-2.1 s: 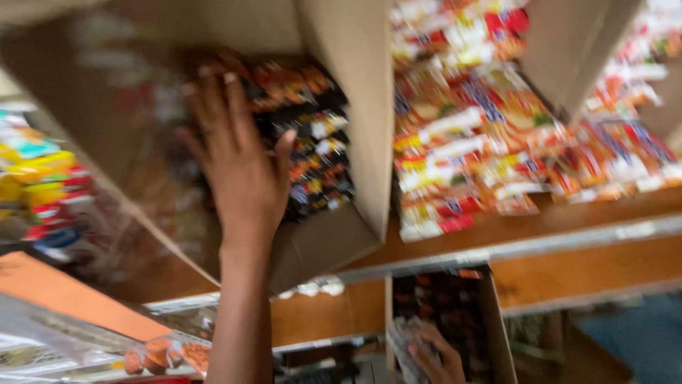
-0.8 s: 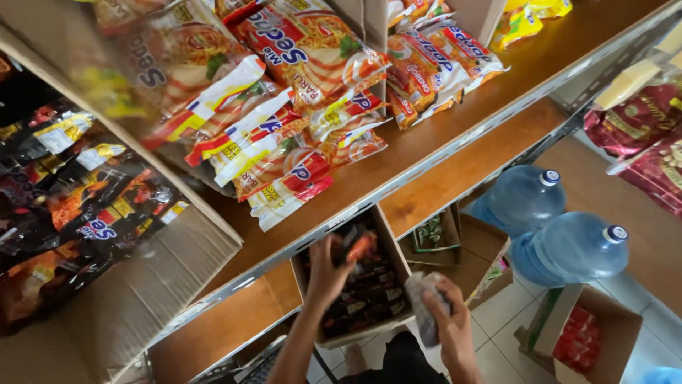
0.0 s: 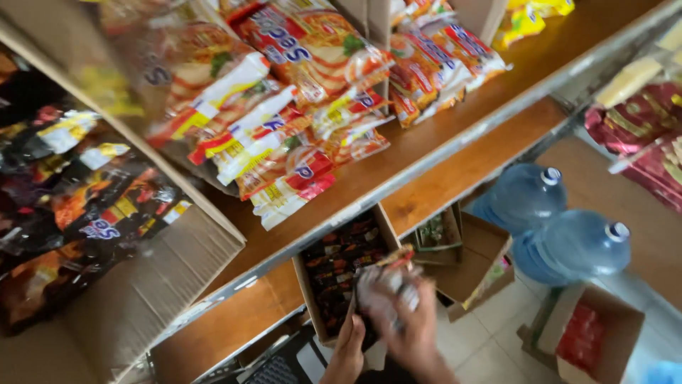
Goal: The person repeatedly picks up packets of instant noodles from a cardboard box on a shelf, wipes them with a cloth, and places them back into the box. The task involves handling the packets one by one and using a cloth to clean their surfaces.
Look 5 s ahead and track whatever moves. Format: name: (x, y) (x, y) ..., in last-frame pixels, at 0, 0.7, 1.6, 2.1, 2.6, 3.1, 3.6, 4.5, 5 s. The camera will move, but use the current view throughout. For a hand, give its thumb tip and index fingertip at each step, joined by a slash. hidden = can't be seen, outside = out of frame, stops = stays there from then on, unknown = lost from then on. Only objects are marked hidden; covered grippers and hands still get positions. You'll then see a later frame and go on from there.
checked cleaning cloth: (386, 292) (409, 273) (409, 280) (424, 271) (423, 275) (444, 302) (385, 315) (364, 329) (363, 328)
black and orange noodle packet: (386, 279) (374, 304) (359, 300) (394, 312) (367, 300) (379, 298) (382, 295) (361, 292) (359, 287)
left hand: (369, 330)/(362, 305) (373, 343)/(355, 317) (332, 317)/(354, 305) (384, 338)/(381, 314) (363, 336)/(353, 311) (327, 297)/(349, 283) (337, 312)/(360, 295) (325, 301)/(358, 291) (313, 304)/(327, 277)
right hand: (375, 307)/(375, 286) (402, 292)/(404, 277) (393, 291)/(393, 279) (410, 282)/(409, 269) (415, 284)/(418, 272) (425, 305)/(430, 302) (374, 334)/(372, 324) (355, 334)/(361, 313) (366, 320)/(364, 311)

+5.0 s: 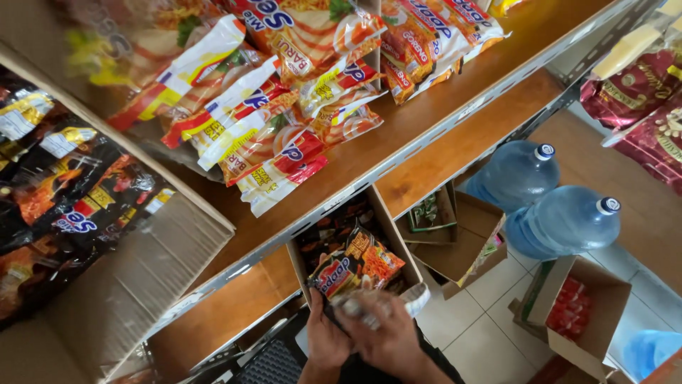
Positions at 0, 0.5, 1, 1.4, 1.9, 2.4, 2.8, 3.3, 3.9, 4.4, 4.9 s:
checked cleaning cloth: (362, 309) (369, 302) (370, 301) (404, 283) (381, 306) (435, 289) (433, 296) (430, 273) (387, 258) (363, 283) (391, 290)
black and orange noodle packet: (357, 269) (376, 274) (377, 273) (375, 290) (370, 275) (368, 301) (370, 302) (381, 314) (352, 282) (359, 262) (359, 266)
left hand: (310, 288)/(324, 260) (349, 310)/(368, 292) (337, 297)/(369, 292) (348, 301)/(366, 279) (328, 290)/(354, 275) (317, 294)/(341, 276) (316, 286)/(341, 266) (392, 318)/(377, 272) (339, 291)/(350, 292) (332, 299)/(351, 291) (331, 294)/(343, 281)
right hand: (365, 301)/(363, 292) (361, 305)/(357, 290) (364, 307)/(361, 291) (398, 288)/(400, 271) (383, 299)/(385, 286) (419, 290)/(421, 273) (418, 316)/(421, 309) (409, 312)/(398, 303) (373, 279)/(369, 269) (343, 309)/(337, 296) (389, 290)/(389, 274)

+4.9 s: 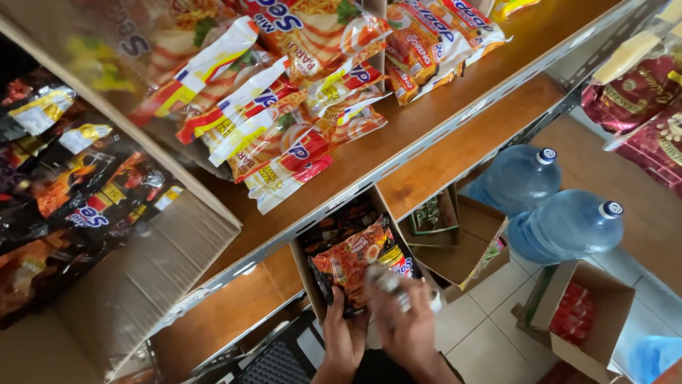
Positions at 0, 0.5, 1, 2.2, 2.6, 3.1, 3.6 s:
checked cleaning cloth: (392, 287) (435, 236) (412, 255) (440, 278) (402, 259) (417, 270) (407, 305)
black and orange noodle packet: (360, 265) (385, 282) (368, 274) (360, 276) (385, 296) (374, 302) (355, 302)
left hand: (333, 291)/(344, 279) (346, 295)/(360, 290) (357, 308)/(358, 292) (364, 306)/(341, 275) (384, 324)/(370, 287) (372, 322)/(350, 283) (323, 311)/(324, 296)
right hand: (390, 287)/(391, 271) (423, 241)/(420, 231) (393, 276)/(393, 262) (422, 288)/(428, 269) (387, 279)/(381, 267) (399, 277)/(403, 261) (406, 305)/(400, 292)

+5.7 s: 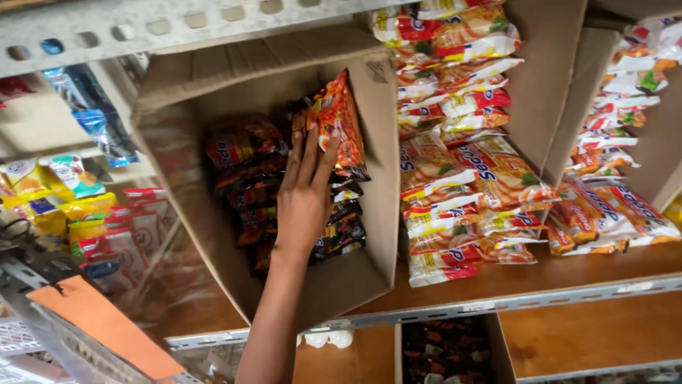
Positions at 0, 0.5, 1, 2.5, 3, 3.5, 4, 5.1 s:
black and orange noodle packet: hidden hidden hidden (460, 332) outside outside outside outside
left hand: (319, 185)/(334, 135) (314, 144)/(328, 117) (330, 151)/(312, 111) (454, 341)/(456, 333) outside outside (503, 383)/outside outside

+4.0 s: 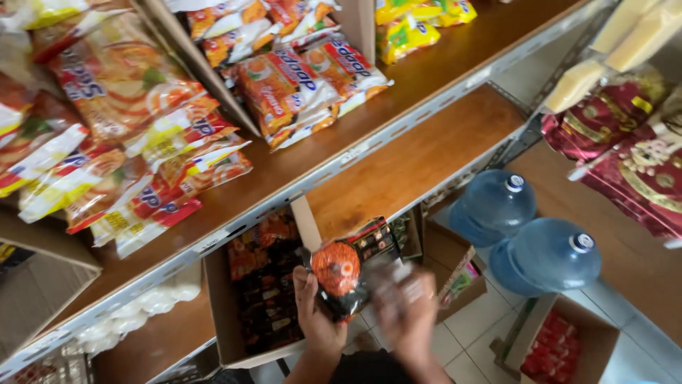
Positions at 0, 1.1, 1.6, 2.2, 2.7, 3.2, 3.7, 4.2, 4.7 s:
checked cleaning cloth: (392, 286) (427, 290) (426, 303) (417, 268) (422, 256) (418, 261) (419, 266) (422, 256) (433, 273)
black and orange noodle packet: (352, 269) (367, 288) (363, 286) (371, 283) (383, 301) (367, 285) (361, 281) (383, 300) (376, 295)
left hand: (313, 275)/(313, 277) (314, 277)/(317, 277) (306, 275)/(310, 271) (349, 286)/(360, 264) (362, 313)/(368, 310) (344, 295)/(356, 278) (316, 280)/(345, 262) (368, 310)/(368, 291) (325, 284)/(359, 282)
right hand: (380, 297)/(372, 282) (420, 273)/(418, 257) (411, 288)/(409, 284) (401, 290)/(401, 276) (404, 275)/(393, 260) (403, 268)/(398, 258) (411, 273)/(412, 264) (410, 265)/(405, 253) (430, 267)/(425, 255)

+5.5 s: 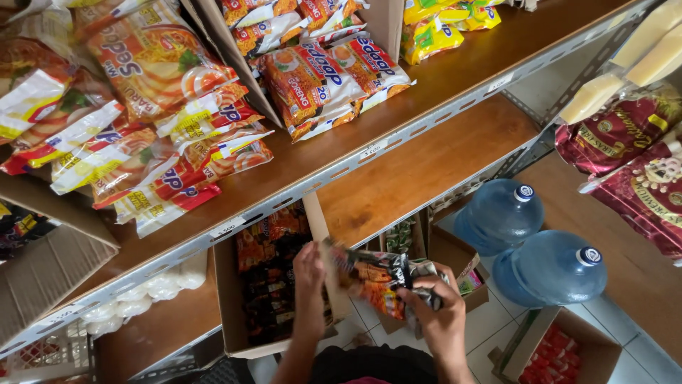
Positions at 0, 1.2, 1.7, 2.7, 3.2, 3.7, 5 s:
checked cleaning cloth: (428, 283) (374, 286) (383, 291) (421, 291) (382, 301) (365, 285) hidden
black and orange noodle packet: (373, 281) (361, 257) (362, 251) (356, 290) (376, 270) (351, 268) outside
left hand: (323, 262)/(329, 253) (351, 284)/(358, 271) (319, 274)/(351, 262) (311, 268)/(346, 260) (337, 287)/(357, 276) (319, 289)/(347, 293) outside
right hand: (394, 297)/(402, 291) (371, 290)/(366, 268) (379, 292)/(377, 276) (407, 287)/(405, 275) (357, 317)/(353, 306) (359, 298)/(356, 273) unknown

